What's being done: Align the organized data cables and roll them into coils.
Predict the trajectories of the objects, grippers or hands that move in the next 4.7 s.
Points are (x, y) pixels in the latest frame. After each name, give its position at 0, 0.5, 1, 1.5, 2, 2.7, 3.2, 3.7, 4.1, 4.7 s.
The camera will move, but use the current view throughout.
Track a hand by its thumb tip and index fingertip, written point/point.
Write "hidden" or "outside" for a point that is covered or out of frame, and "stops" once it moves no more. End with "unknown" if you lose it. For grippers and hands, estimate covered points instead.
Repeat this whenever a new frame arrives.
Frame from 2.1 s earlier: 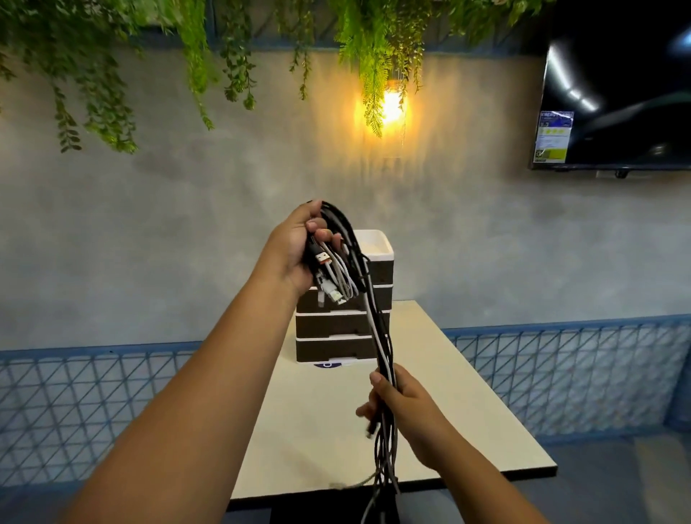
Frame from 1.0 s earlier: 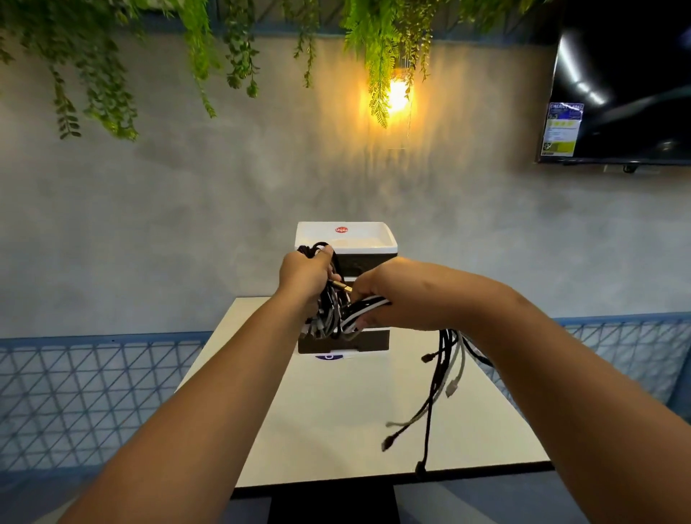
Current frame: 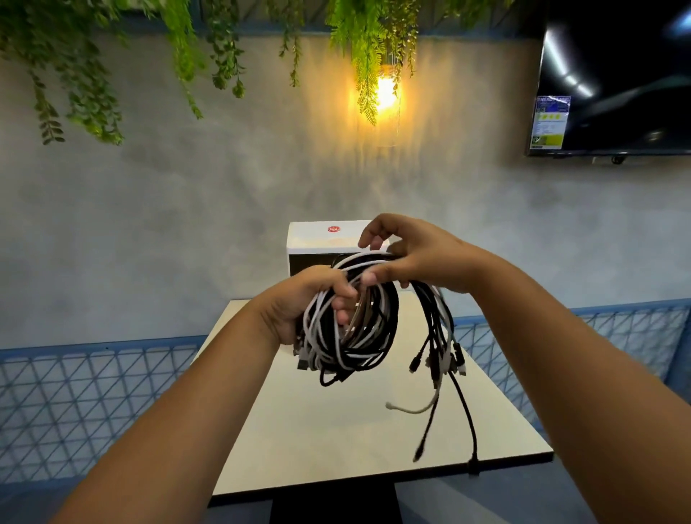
bundle of black and white data cables: (356, 320) (357, 323) (365, 310) (366, 294) (358, 287) (345, 268) (386, 303) (385, 319) (356, 312) (360, 328)
left hand: (354, 300)/(357, 294) (340, 306)/(350, 304) (358, 292)/(361, 281) (349, 276)/(349, 277) (346, 259)/(342, 260) (331, 241)/(323, 242) (373, 270)/(367, 279) (370, 297)/(369, 295) (347, 285)/(345, 284) (364, 305)/(357, 301)
right hand: (358, 281)/(362, 251) (374, 295)/(353, 277) (365, 280)/(361, 271) (380, 279)/(369, 266) (359, 253)/(355, 247) (417, 300)/(424, 310) (401, 279)/(397, 287) (405, 291)/(399, 299) (390, 287)/(387, 295) (364, 313)/(355, 314)

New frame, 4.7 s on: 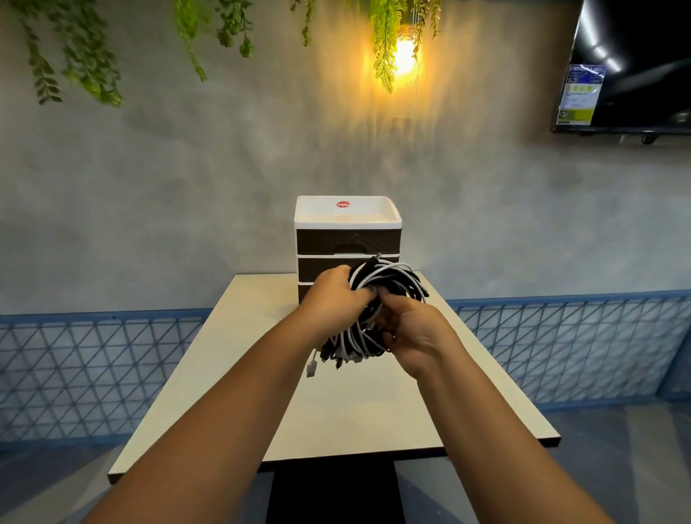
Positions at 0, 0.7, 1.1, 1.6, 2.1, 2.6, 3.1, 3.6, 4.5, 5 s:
bundle of black and white data cables: (373, 308) (359, 308) (366, 313) (388, 312) (392, 317) (383, 309) (390, 309) (391, 313) (376, 311) (376, 313)
left hand: (377, 284)/(369, 279) (350, 279)/(342, 278) (365, 280)/(354, 283) (383, 279)/(367, 287) (385, 283)/(390, 287) (372, 276)/(377, 277) (382, 273)/(383, 273) (383, 277)/(386, 275) (359, 303)/(378, 296) (359, 303)/(378, 294)
right hand: (377, 292)/(367, 293) (393, 298)/(405, 323) (459, 278)/(454, 272) (417, 305)/(406, 293) (413, 297)/(404, 294) (445, 282)/(420, 297) (427, 264)/(415, 275) (413, 275)/(400, 283) (393, 308)/(392, 264) (404, 308)/(389, 269)

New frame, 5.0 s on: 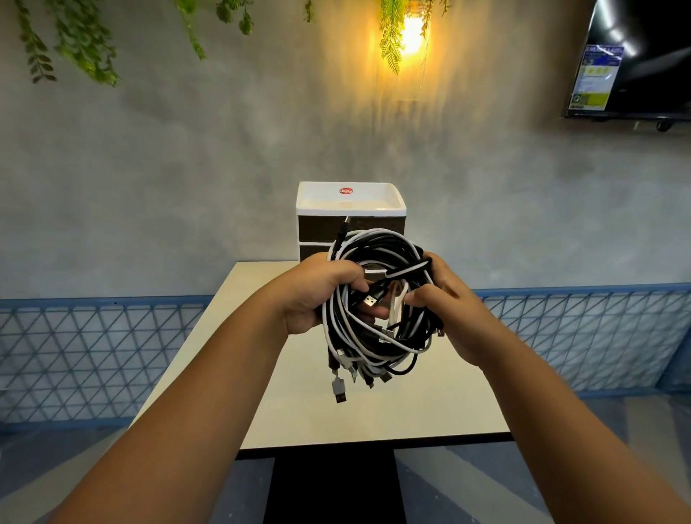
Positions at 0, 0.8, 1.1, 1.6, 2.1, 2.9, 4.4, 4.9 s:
bundle of black and white data cables: (379, 303) (370, 312) (368, 319) (363, 301) (377, 301) (375, 305) (385, 302) (379, 274)
left hand: (362, 292)/(382, 283) (361, 301)/(380, 289) (360, 305)/(376, 294) (340, 291)/(362, 280) (367, 290)/(379, 284) (362, 295)/(386, 286) (389, 281)/(388, 275) (364, 244)/(362, 246)
right hand: (409, 297)/(393, 257) (389, 298)/(378, 276) (383, 309)/(375, 293) (398, 300)/(391, 287) (391, 303)/(379, 288) (402, 309)/(392, 295) (392, 257)/(394, 249) (386, 318)/(394, 331)

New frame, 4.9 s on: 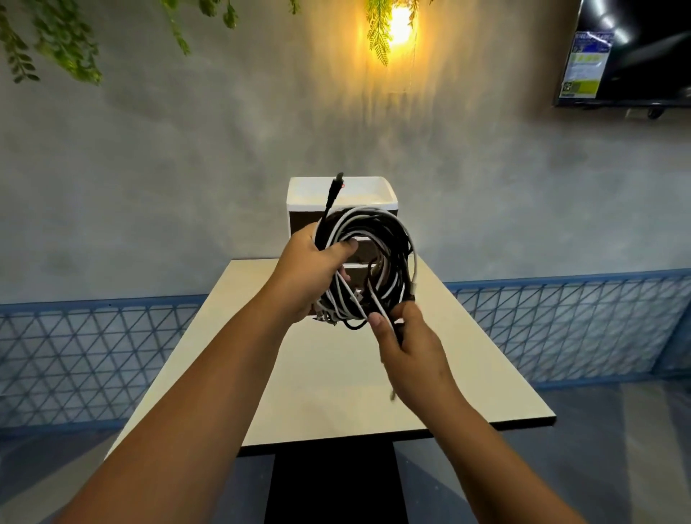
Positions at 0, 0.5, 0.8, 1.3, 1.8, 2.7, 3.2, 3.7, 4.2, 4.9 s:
bundle of black and white data cables: (366, 268) (366, 287) (345, 296) (378, 323) (390, 333) (372, 331) (377, 340) (368, 331) (369, 337) (373, 315)
left hand: (351, 238)/(348, 240) (343, 254)/(339, 247) (331, 265)/(330, 267) (375, 286)/(365, 291) (377, 296)/(386, 297) (383, 296)/(389, 300) (370, 312)/(383, 300) (367, 300)/(376, 287) (372, 316)/(381, 305) (353, 283)/(349, 290)
right hand: (374, 312)/(383, 325) (351, 321)/(377, 348) (450, 312)/(456, 304) (421, 303)/(403, 286) (405, 316)/(392, 304) (391, 329)/(389, 306) (392, 326)/(388, 315) (396, 325)/(388, 317) (396, 317)/(389, 311) (402, 346)/(389, 322)

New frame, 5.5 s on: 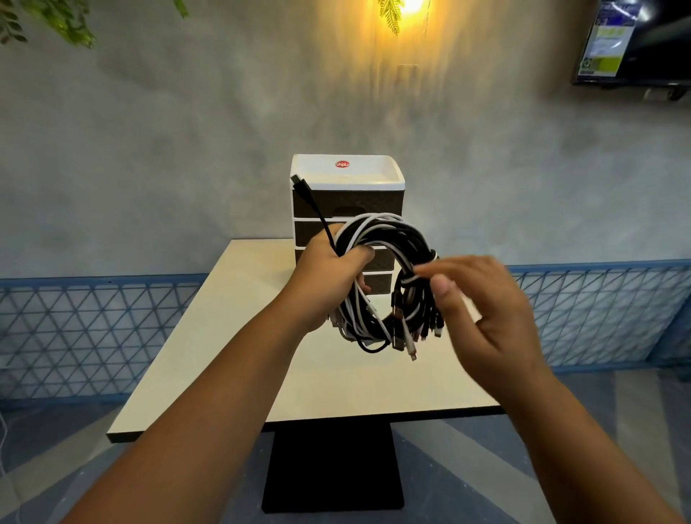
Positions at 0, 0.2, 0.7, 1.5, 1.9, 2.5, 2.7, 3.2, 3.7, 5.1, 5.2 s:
bundle of black and white data cables: (387, 283) (393, 302) (392, 314) (385, 324) (387, 327) (382, 332) (381, 329) (379, 320) (354, 309) (358, 362) (358, 364)
left hand: (366, 248)/(370, 241) (379, 265)/(384, 256) (385, 279)/(389, 264) (383, 289)/(383, 282) (380, 293)/(380, 288) (373, 298)/(377, 289) (373, 296)/(374, 290) (364, 289)/(368, 280) (338, 280)/(341, 274) (345, 328)/(344, 335) (348, 328)/(340, 342)
right hand: (436, 277)/(413, 270) (402, 224)/(361, 210) (388, 237)/(377, 231) (404, 267)/(390, 251) (403, 261)/(390, 261) (405, 273)/(392, 270) (409, 270)/(393, 268) (406, 256)/(377, 254) (386, 258)/(361, 265) (369, 338)/(371, 331) (369, 337)/(369, 332)

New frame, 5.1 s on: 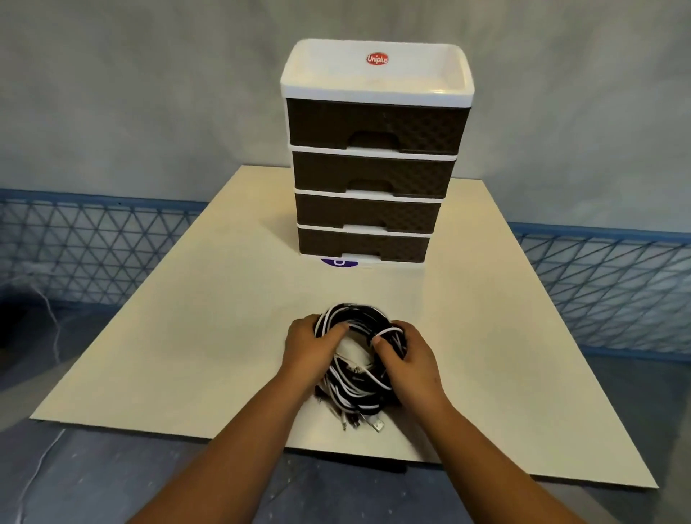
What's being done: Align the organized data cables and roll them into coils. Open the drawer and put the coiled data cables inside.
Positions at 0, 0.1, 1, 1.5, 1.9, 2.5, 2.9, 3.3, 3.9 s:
dark brown plastic drawer: (367, 213) (367, 213) (367, 213) (367, 213) (367, 213) (367, 213) (372, 226) (379, 252) (378, 262)
left hand: (345, 319)/(343, 326) (348, 321)/(337, 333) (344, 333)/(343, 304) (343, 333)/(343, 303) (351, 326)/(339, 300) (374, 101)/(373, 62) (379, 104)/(375, 83) (376, 104)/(374, 86) (379, 105)/(377, 79)
right hand: (376, 338)/(380, 330) (377, 336)/(377, 329) (370, 338)/(378, 310) (369, 339)/(377, 310) (364, 332)/(370, 312) (369, 238)/(364, 234) (365, 199)/(361, 212) (370, 223)/(364, 236) (367, 246)/(358, 260)

